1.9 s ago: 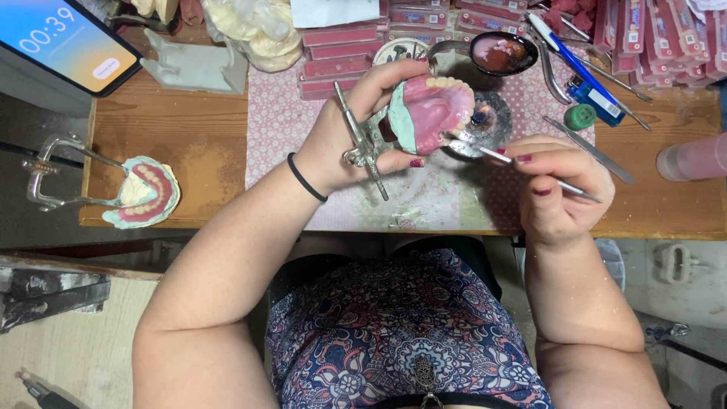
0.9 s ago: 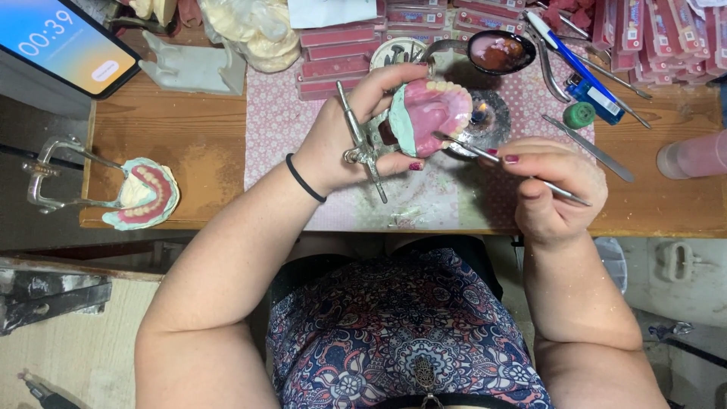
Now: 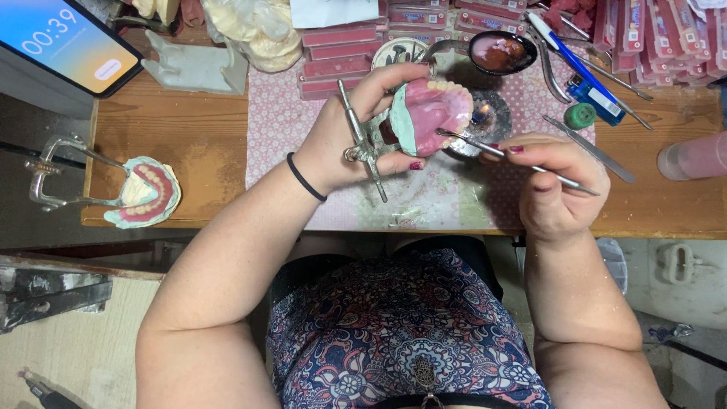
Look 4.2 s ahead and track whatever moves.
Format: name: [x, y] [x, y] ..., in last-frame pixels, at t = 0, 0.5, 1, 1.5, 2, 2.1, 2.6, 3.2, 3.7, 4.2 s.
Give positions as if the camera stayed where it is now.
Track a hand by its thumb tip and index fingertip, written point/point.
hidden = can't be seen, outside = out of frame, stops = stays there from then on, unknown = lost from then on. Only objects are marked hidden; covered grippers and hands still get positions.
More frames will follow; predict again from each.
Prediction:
upper wax denture on green cast with metal articulator arm: [423, 117] [424, 119] [419, 110] [412, 110] [412, 121] [411, 118] [403, 108] [400, 100] [400, 90] [399, 104]
metal wax spatula: [518, 161] [527, 157] [576, 133] [562, 96] [501, 155] [501, 166] [551, 126] [578, 101] [542, 125] [543, 129]
left hand: [421, 166]/[422, 72] [424, 170]/[424, 76] [422, 160]/[416, 66] [415, 156]/[397, 67] [423, 154]/[402, 77] [408, 157]/[398, 75] [411, 149]/[386, 66] [413, 142]/[380, 62] [412, 136]/[382, 55] [422, 148]/[387, 67]
right hand: [539, 177]/[513, 157] [548, 170]/[524, 152] [597, 140]/[573, 124] [574, 90]/[560, 85] [516, 164]/[500, 150] [516, 174]/[500, 161] [566, 118]/[548, 119] [581, 102]/[579, 94] [544, 116]/[533, 114] [551, 121]/[536, 118]

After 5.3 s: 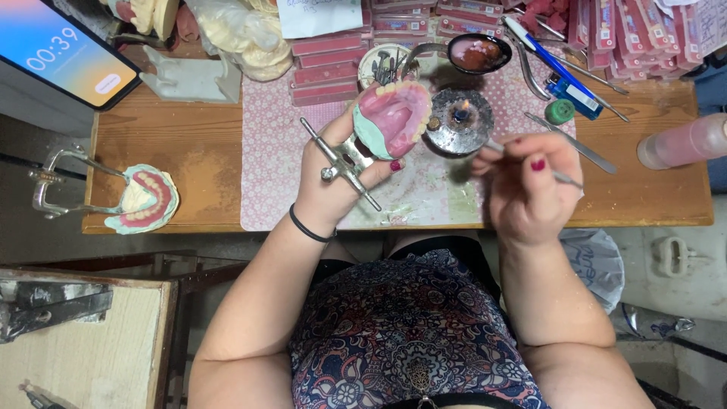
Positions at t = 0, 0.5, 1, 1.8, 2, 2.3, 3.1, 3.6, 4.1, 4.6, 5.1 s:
upper wax denture on green cast with metal articulator arm: [385, 120] [387, 125] [389, 125] [395, 125] [394, 125] [395, 124] [398, 128] stops
metal wax spatula: [520, 158] [479, 170] [484, 166] [535, 125] [528, 128] [530, 129] [533, 128] [528, 143] [477, 174] stops
left hand: [415, 165]/[381, 94] [417, 171]/[388, 100] [414, 173]/[389, 106] [405, 167]/[380, 91] [400, 168]/[377, 91] [400, 165]/[376, 87] [402, 164]/[380, 90] stops
right hand: [537, 155]/[513, 149] [493, 175]/[472, 166] [496, 171]/[478, 161] [545, 111]/[528, 115] [541, 113]/[521, 117] [538, 116]/[520, 118] [539, 118]/[523, 118] [540, 142]/[520, 137] [484, 180]/[463, 167] stops

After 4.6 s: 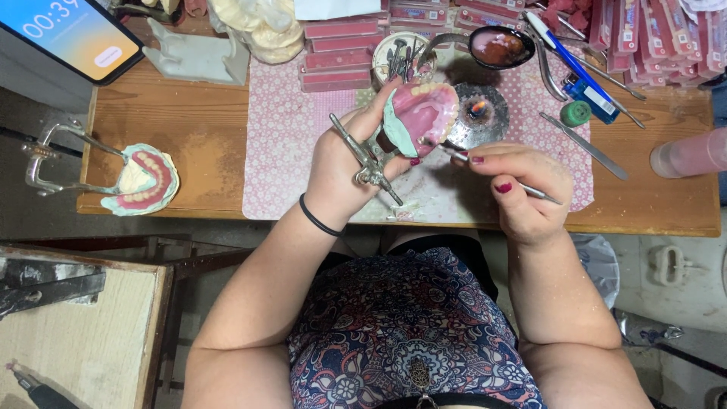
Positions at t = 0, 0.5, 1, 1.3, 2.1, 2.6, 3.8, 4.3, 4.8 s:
metal wax spatula: [492, 172] [496, 168] [495, 179] [486, 183] [491, 183] [489, 185] [500, 176] [499, 172] [512, 167]
left hand: [411, 160]/[397, 81] [409, 161]/[397, 80] [416, 162]/[393, 82] [417, 161]/[391, 82] [426, 165]/[399, 90] [429, 166]/[406, 100] [425, 165]/[400, 86] [420, 162]/[401, 86] [419, 161]/[404, 81]
right hand: [497, 179]/[477, 167] [500, 176]/[480, 164] [496, 187]/[479, 171] [493, 197]/[473, 176] [496, 205]/[477, 177] [485, 210]/[471, 182] [487, 186]/[469, 168] [493, 179]/[473, 164] [509, 168]/[488, 157]

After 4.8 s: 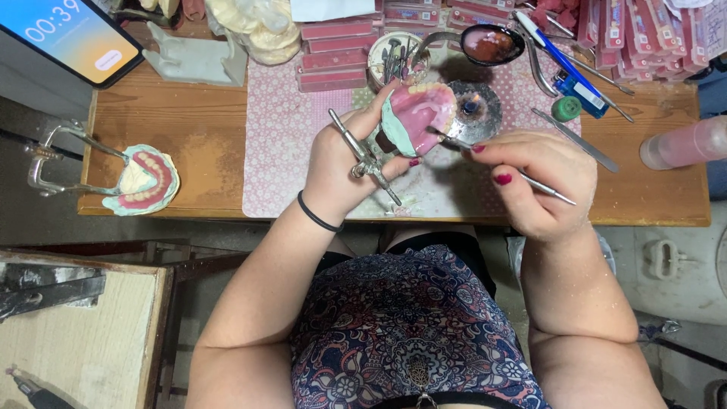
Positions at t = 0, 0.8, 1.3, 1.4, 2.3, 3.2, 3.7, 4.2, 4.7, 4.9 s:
metal wax spatula: [502, 166] [486, 161] [491, 155] [478, 160] [545, 118] [563, 98] [573, 82] [520, 129] [527, 128] [530, 127]
left hand: [413, 162]/[396, 84] [427, 163]/[399, 90] [423, 178]/[407, 111] [422, 177]/[409, 112] [415, 167]/[401, 87] [390, 157]/[379, 124] [404, 156]/[390, 142] [401, 161]/[386, 145] [402, 157]/[380, 147] [402, 158]/[378, 147]
right hand: [499, 167]/[479, 156] [495, 168]/[472, 160] [506, 158]/[491, 149] [496, 165]/[481, 156] [550, 110]/[538, 106] [577, 89]/[559, 90] [596, 72]/[575, 74] [535, 126]/[518, 123] [546, 123]/[528, 123] [549, 121]/[529, 122]

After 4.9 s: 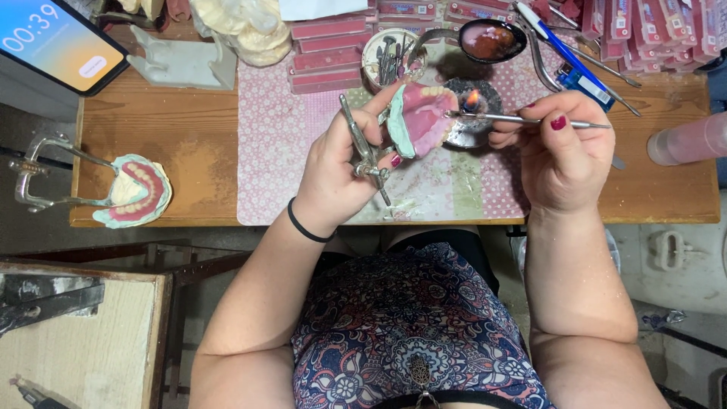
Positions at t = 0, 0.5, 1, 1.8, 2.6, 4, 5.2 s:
metal wax spatula: [529, 119] [568, 75] [509, 127] [569, 82] [501, 145] [497, 150] [529, 129]
left hand: [396, 154]/[372, 144] [401, 164]/[373, 156] [399, 164]/[377, 166] [404, 159]/[378, 164] [407, 164]/[376, 169] stops
right hand: [548, 113]/[528, 114] [583, 62]/[563, 63] [522, 132]/[505, 123] [586, 78]/[570, 71] [514, 150]/[496, 141] [512, 156]/[493, 145] [545, 132]/[525, 123]

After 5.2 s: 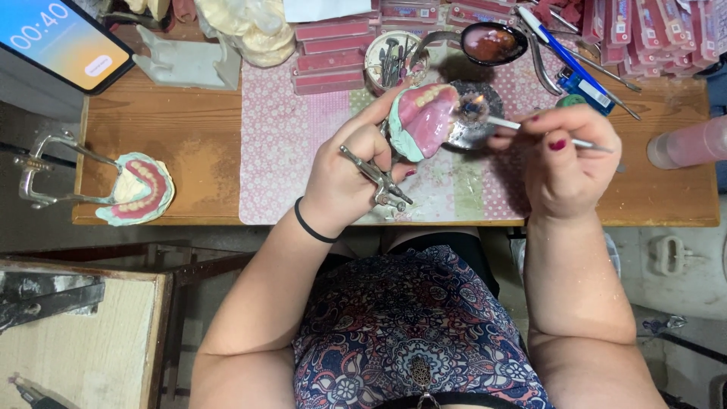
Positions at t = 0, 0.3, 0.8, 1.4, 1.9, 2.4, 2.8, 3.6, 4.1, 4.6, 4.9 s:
upper wax denture on green cast with metal articulator arm: [418, 123] [420, 123] [422, 122] [422, 125] [420, 124] [419, 123] [418, 124] [418, 123] [418, 122] [405, 130] [392, 147]
metal wax spatula: [534, 131] [575, 80] [576, 95] [516, 133] [526, 138] [517, 144] [502, 150] [517, 138] [543, 122] [572, 78] [566, 99]
left hand: [410, 162]/[382, 174] [416, 163]/[383, 171] [413, 162]/[382, 162] [413, 167]/[380, 165] [414, 166]/[379, 163] [414, 164]/[377, 162] [414, 164]/[377, 163] [415, 165]/[378, 162] [409, 165]/[378, 151] [365, 129]/[379, 87] [359, 116]/[385, 87]
right hand: [549, 134]/[529, 125] [594, 76]/[577, 70] [588, 86]/[566, 83] [532, 136]/[513, 127] [543, 144]/[523, 133] [534, 152]/[516, 137] [517, 161]/[499, 147] [532, 150]/[519, 136] [560, 133]/[543, 119] [587, 68]/[573, 68] [576, 95]/[556, 91]

